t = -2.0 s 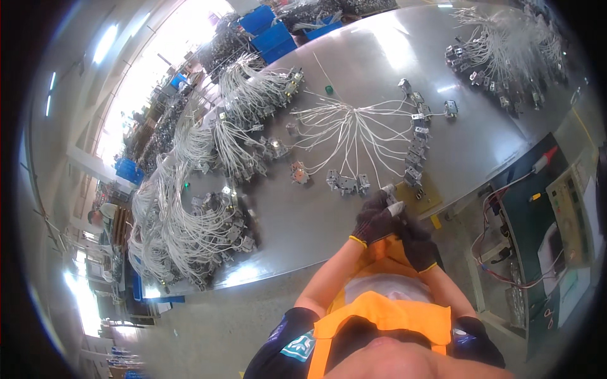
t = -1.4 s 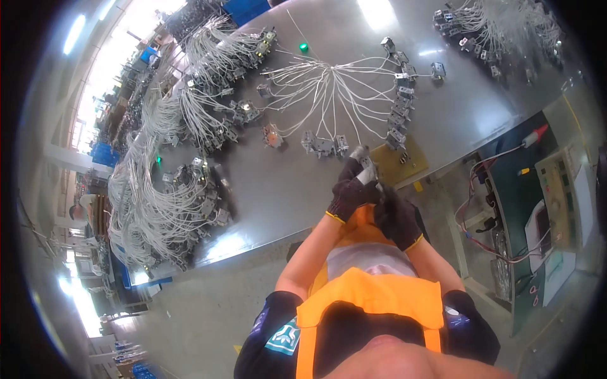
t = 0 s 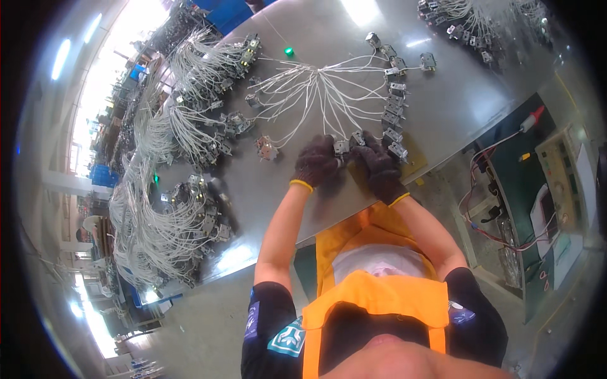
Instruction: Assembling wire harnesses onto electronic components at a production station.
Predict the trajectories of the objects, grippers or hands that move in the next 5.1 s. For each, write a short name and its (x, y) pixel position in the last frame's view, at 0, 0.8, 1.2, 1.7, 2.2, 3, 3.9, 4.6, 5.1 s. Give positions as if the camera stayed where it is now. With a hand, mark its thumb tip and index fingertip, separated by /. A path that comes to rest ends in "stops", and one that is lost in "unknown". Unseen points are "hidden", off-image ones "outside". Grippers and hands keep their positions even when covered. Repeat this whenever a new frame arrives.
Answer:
fanned bundle of white wires with metal components: (332, 99) (334, 107) (357, 99) (360, 107) (344, 113) (340, 111) (343, 111) (343, 111) (339, 108)
left hand: (338, 156)/(331, 143) (369, 170)/(358, 145) (412, 165)/(403, 144) (378, 194)/(372, 167) (365, 185)/(359, 164) (370, 180)/(362, 157) (363, 179)/(357, 160) (376, 176)/(363, 155) (379, 172)/(367, 153)
right hand: (357, 159)/(355, 148) (383, 152)/(378, 147) (440, 126)/(436, 120) (441, 119)/(442, 108) (421, 168)/(413, 163) (380, 198)/(375, 191) (390, 172)/(387, 168) (378, 198)/(375, 190) (381, 195)/(379, 190)

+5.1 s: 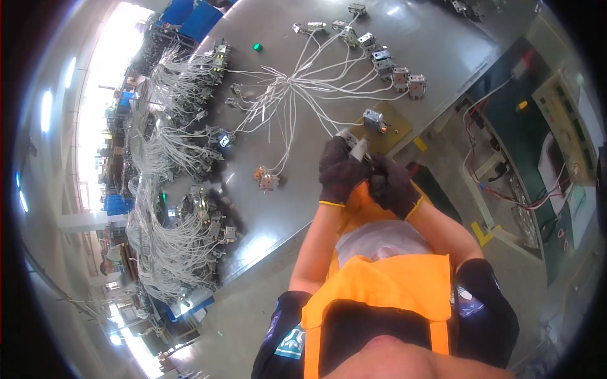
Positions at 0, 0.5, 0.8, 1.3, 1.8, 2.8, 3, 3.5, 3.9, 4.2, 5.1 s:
fanned bundle of white wires with metal components: (311, 93) (311, 91) (310, 93) (309, 92) (305, 89) (317, 103) (312, 111) (315, 104) (307, 89) stops
small metal hand tool: hidden (383, 148) hidden hidden hidden hidden (371, 157) (376, 130) (381, 107) (389, 156) hidden
left hand: (366, 148)/(350, 131) (364, 153)/(349, 132) (362, 149)/(351, 132) (367, 145)/(355, 131) (244, 123)/(236, 112) (291, 144)/(281, 130) (346, 193)/(333, 167) (361, 192)/(350, 166) (350, 157)/(340, 138) (351, 157)/(339, 136) (363, 155)/(357, 144)
right hand: (372, 170)/(369, 166) (388, 154)/(384, 149) (368, 168)/(364, 158) (374, 166)/(369, 167) (358, 184)/(350, 180) (386, 108)/(384, 97) (378, 160)/(372, 156) (393, 130)/(386, 123) (388, 109)/(382, 105) (393, 159)/(388, 152) (377, 157)/(370, 161)

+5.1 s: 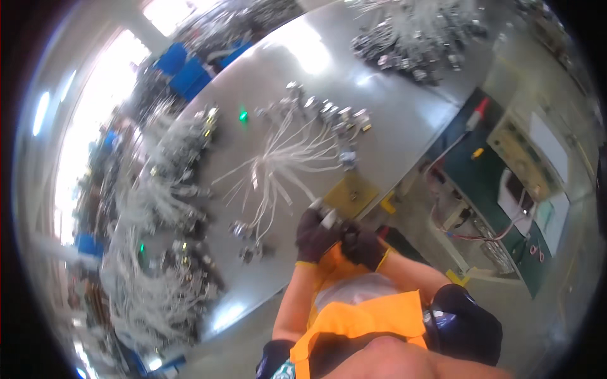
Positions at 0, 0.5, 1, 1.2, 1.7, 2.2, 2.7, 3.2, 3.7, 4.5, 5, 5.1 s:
fanned bundle of white wires with metal components: (289, 159) (296, 154) (290, 152) (287, 157) (281, 157) (286, 157) (284, 168) (281, 173) (286, 166) (298, 153) stops
small metal hand tool: hidden hidden (357, 217) hidden hidden hidden hidden hidden hidden (352, 192) hidden hidden
left hand: (337, 218)/(331, 209) (332, 216)/(322, 200) (334, 218)/(324, 196) (343, 220)/(332, 200) (341, 209)/(326, 197) (339, 210)/(325, 197) (266, 226)/(247, 212) (303, 264)/(280, 238) (299, 248)/(295, 231) (330, 221)/(317, 206) (333, 214)/(320, 201) (335, 211)/(320, 200)
right hand: (349, 220)/(343, 224) (357, 185)/(351, 181) (361, 219)/(356, 213) (349, 236)/(344, 224) (347, 227)/(342, 224) (354, 238)/(348, 229) (296, 291)/(289, 286) (328, 251)/(321, 250) (314, 248)/(309, 242) (359, 188)/(353, 187) (344, 233)/(339, 222) (343, 232)/(340, 218)

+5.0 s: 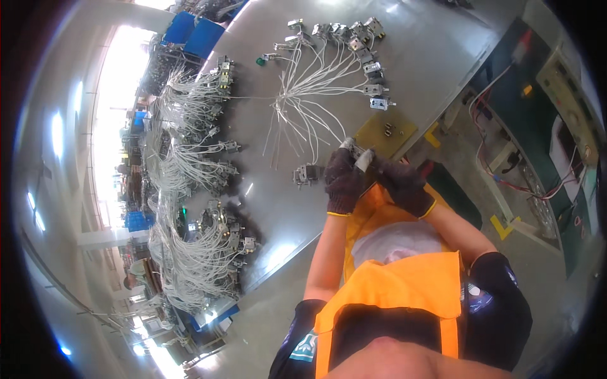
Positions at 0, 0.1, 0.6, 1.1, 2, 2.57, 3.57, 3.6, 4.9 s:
small metal hand tool: hidden hidden hidden (387, 126) hidden hidden (394, 143) (393, 147) hidden
left hand: (365, 153)/(350, 140) (366, 150)/(350, 139) (372, 166)/(351, 140) (370, 158)/(352, 141) (368, 148)/(355, 133) (328, 170)/(310, 149) (358, 160)/(345, 142) (359, 160)/(346, 142) (355, 175)/(346, 153)
right hand: (377, 176)/(372, 163) (376, 175)/(371, 160) (377, 180)/(370, 177) (395, 124)/(388, 124) (376, 173)/(368, 168) (367, 182)/(357, 182) (404, 138)/(397, 134) (403, 142)/(396, 138) (387, 166)/(378, 167)

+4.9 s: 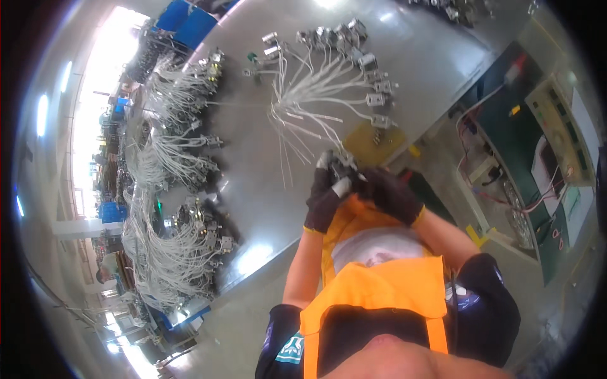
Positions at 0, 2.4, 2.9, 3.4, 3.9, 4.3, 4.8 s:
fanned bundle of white wires with metal components: (313, 93) (318, 83) (266, 87) (257, 113) (247, 112) (247, 143) (254, 168)
left hand: (342, 180)/(334, 157) (275, 95)/(274, 91) (221, 63)/(205, 48) (218, 79)/(205, 58) (211, 105)/(201, 91) (210, 132)/(188, 100) (209, 137)/(191, 117)
right hand: (375, 173)/(366, 173) (512, 143)/(517, 133) (515, 139)/(523, 127) (270, 76)/(263, 55) (237, 153)/(230, 139) (219, 111)/(205, 75) (216, 148)/(200, 126)

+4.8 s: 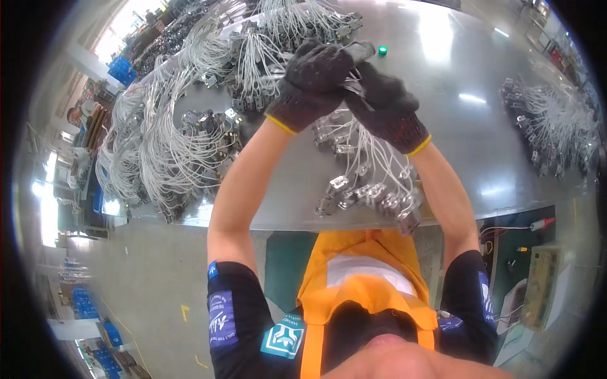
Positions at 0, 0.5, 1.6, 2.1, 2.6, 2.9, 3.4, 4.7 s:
tied bundle of white wires with metal components: (256, 66) (256, 66) (256, 66) (261, 73) (311, 116) (338, 136) (327, 129) (343, 166)
left hand: (348, 83)/(362, 54) (321, 76)/(291, 30) (308, 112)/(277, 93) (256, 44)/(247, 49) (321, 130)/(307, 111) (350, 187)/(295, 137) (383, 155)/(393, 125) (384, 160)/(384, 141)
right hand: (343, 98)/(348, 67) (350, 127)/(340, 86) (458, 150)/(463, 140) (458, 145)/(460, 137) (437, 137)/(427, 121) (329, 108)/(322, 102) (362, 149)/(359, 127) (470, 149)/(467, 144)

